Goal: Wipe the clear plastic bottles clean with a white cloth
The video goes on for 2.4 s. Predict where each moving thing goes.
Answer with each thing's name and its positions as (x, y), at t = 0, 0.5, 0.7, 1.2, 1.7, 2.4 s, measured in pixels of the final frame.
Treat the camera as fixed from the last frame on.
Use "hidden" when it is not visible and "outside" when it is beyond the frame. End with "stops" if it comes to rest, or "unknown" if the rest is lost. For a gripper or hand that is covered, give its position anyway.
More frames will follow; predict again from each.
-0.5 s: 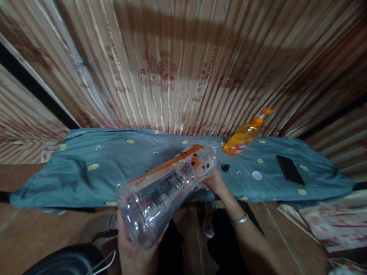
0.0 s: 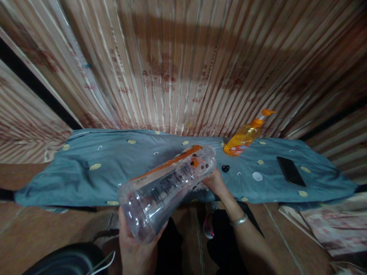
clear plastic bottle with orange label: (166, 190) (172, 186) (174, 184) (175, 180) (175, 180) (172, 181)

